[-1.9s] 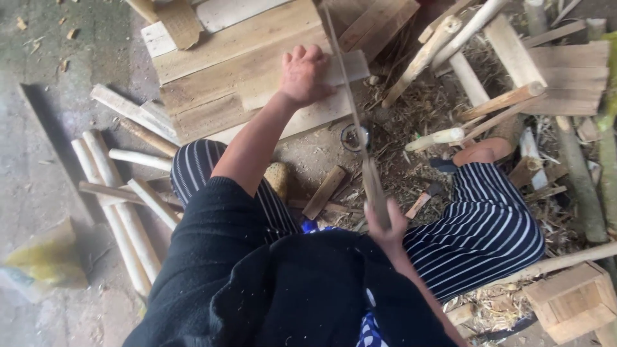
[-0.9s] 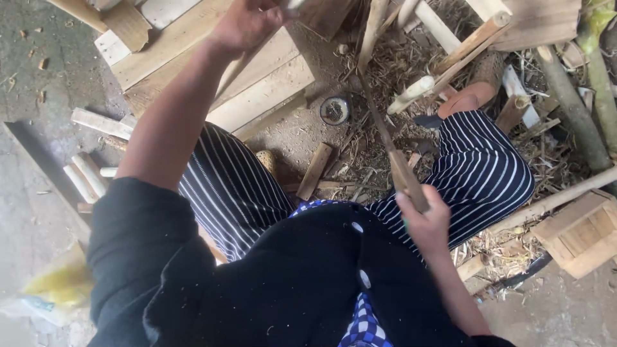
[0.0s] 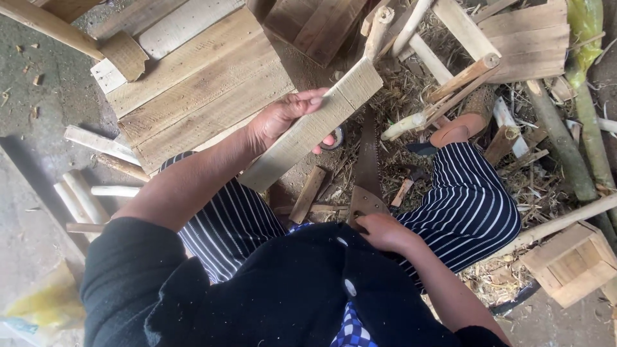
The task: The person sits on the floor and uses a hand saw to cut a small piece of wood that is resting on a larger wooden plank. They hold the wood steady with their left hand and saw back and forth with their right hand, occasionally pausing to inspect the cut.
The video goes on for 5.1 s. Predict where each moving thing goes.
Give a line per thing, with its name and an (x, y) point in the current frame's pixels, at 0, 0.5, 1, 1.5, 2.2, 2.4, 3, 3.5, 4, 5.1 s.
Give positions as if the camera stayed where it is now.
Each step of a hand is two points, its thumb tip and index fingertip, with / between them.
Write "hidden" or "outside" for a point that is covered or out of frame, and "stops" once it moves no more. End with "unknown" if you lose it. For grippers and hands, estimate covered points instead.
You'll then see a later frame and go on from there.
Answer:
hand saw with wooden handle: (366, 173) (366, 172) (367, 173) (385, 163) (514, 116) (470, 115) (473, 107) (432, 94) (318, 103) (303, 109)
short flat wooden slat: (310, 125) (311, 124) (309, 125) (299, 122) (305, 126) (306, 127) (302, 130) (245, 80) (250, 87) (252, 85)
left hand: (313, 100)/(337, 95) (323, 105)/(335, 95) (330, 109)/(338, 92) (307, 92)/(331, 93) (310, 103)/(330, 103) (309, 97)/(335, 105) (309, 100)/(336, 111) (284, 80)/(277, 60) (292, 89)/(280, 57) (289, 88)/(279, 62)
right hand: (359, 235)/(361, 233) (360, 234)/(362, 230) (356, 236)/(356, 227) (389, 231)/(398, 213) (515, 231)/(508, 210) (499, 219)/(483, 202) (501, 215)/(483, 193) (434, 187)/(439, 177) (339, 175)/(338, 175) (322, 174)/(324, 178)

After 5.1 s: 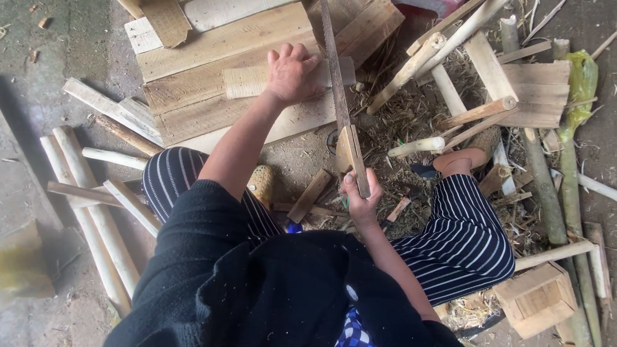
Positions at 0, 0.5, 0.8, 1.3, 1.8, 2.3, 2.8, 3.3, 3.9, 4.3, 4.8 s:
hand saw with wooden handle: (342, 111) (340, 111) (346, 148) (339, 103) (343, 128) (346, 142) (351, 164) (348, 102) (407, 218) (388, 199) (384, 194)
short flat wooden slat: (287, 77) (289, 77) (289, 77) (288, 77) (291, 76) (290, 78) (290, 77) (288, 80) (299, 77) (345, 111) (346, 127)
left hand: (323, 87)/(318, 61) (324, 89)/(318, 60) (324, 87)/(318, 58) (314, 77)/(317, 62) (322, 87)/(322, 59) (320, 86)/(319, 60) (322, 85)/(318, 61) (324, 85)/(318, 57) (331, 79)/(335, 42) (372, 120)/(377, 86) (368, 106)/(383, 120)
right hand: (348, 176)/(348, 181) (343, 177)/(345, 181) (351, 218)/(352, 210) (337, 156)/(346, 154) (340, 192)/(344, 187) (348, 209)/(351, 213) (364, 225)/(355, 229) (354, 161)/(358, 160) (414, 270)/(414, 267) (369, 249)/(376, 245) (372, 255)/(372, 249)

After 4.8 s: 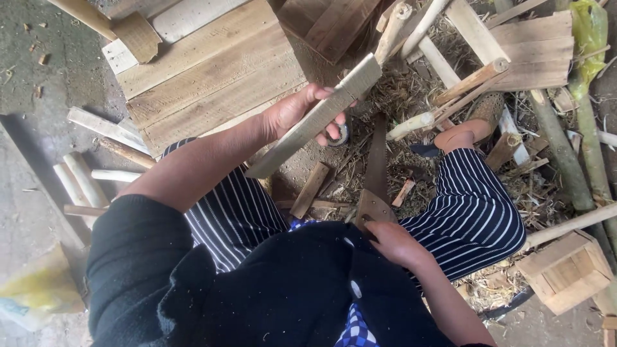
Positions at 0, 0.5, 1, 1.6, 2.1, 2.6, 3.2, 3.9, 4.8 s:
hand saw with wooden handle: (375, 180) (374, 180) (375, 181) (377, 179) (376, 180) (376, 180) (377, 178) (414, 175) (352, 93)
short flat wooden slat: (314, 118) (321, 126) (319, 125) (273, 64) (288, 80) (302, 96) (296, 87) (281, 81) (265, 75)
left hand: (331, 93)/(353, 105) (336, 97)/(356, 114) (333, 92)/(354, 112) (278, 31)/(302, 46) (298, 34)/(324, 57) (307, 66)/(339, 82) (300, 56)/(329, 61) (305, 61)/(315, 69) (305, 80)/(290, 47)
right hand: (368, 244)/(369, 237) (369, 240)/(364, 233) (369, 240)/(363, 230) (366, 240)/(363, 222) (363, 239)/(361, 236) (359, 238)/(360, 236) (359, 236)/(366, 235) (423, 236)/(427, 229) (365, 164)/(364, 167)

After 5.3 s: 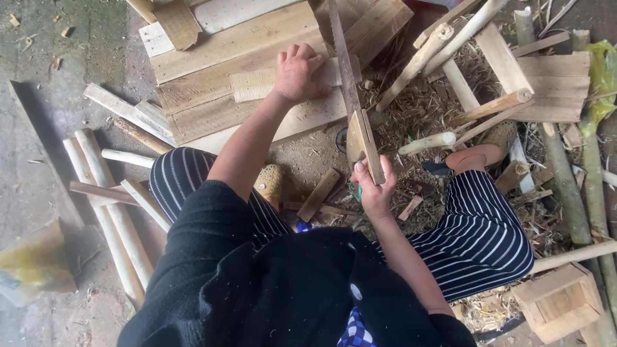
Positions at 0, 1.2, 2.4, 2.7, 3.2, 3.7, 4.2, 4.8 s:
hand saw with wooden handle: (352, 101) (344, 100) (345, 116) (343, 93) (363, 168) (351, 122) (400, 106) (354, 122)
right hand: (359, 164)/(361, 169) (343, 160)/(347, 166) (344, 174)/(354, 186) (342, 148)/(348, 147) (375, 244)/(379, 238) (356, 182)/(356, 181) (403, 179)/(405, 183) (362, 184)/(364, 188)

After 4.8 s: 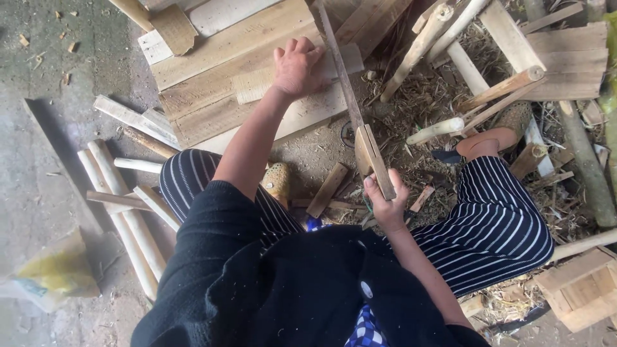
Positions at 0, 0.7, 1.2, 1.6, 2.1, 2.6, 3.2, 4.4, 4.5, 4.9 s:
hand saw with wooden handle: (356, 116) (368, 161) (352, 79) (414, 138) (426, 136) (388, 120) (356, 111) (356, 120) (360, 128) (371, 157)
left hand: (323, 76)/(326, 51) (326, 77)/(327, 53) (324, 80)/(324, 51) (328, 78)/(319, 49) (323, 53)/(330, 50) (324, 73)/(325, 54) (328, 87)/(321, 56) stops
right hand: (368, 178)/(370, 182) (380, 237)/(385, 236) (369, 131)/(369, 131) (434, 214)/(434, 210) (443, 217)/(442, 212) (406, 193)/(404, 192) (373, 174)/(373, 178) (364, 183)/(369, 187) (368, 190)/(370, 194) (382, 229)/(389, 231)

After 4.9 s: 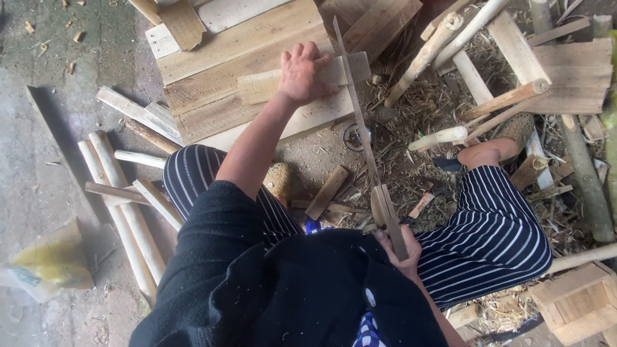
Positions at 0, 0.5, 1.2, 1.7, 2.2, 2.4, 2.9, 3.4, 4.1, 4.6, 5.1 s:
hand saw with wooden handle: (370, 162) (368, 154) (362, 140) (366, 147) (352, 85) (368, 77) (362, 111) (358, 114) (366, 145) (364, 138) (369, 163)
right hand: (379, 234)/(386, 237) (374, 225)/(379, 224) (365, 207)/(368, 206) (373, 216)/(377, 209) (360, 138)/(366, 144) (379, 138)/(380, 144) (374, 171)/(376, 175) (368, 177)/(371, 182) (374, 214)/(374, 215) (369, 201)/(371, 201) (379, 236)/(386, 231)

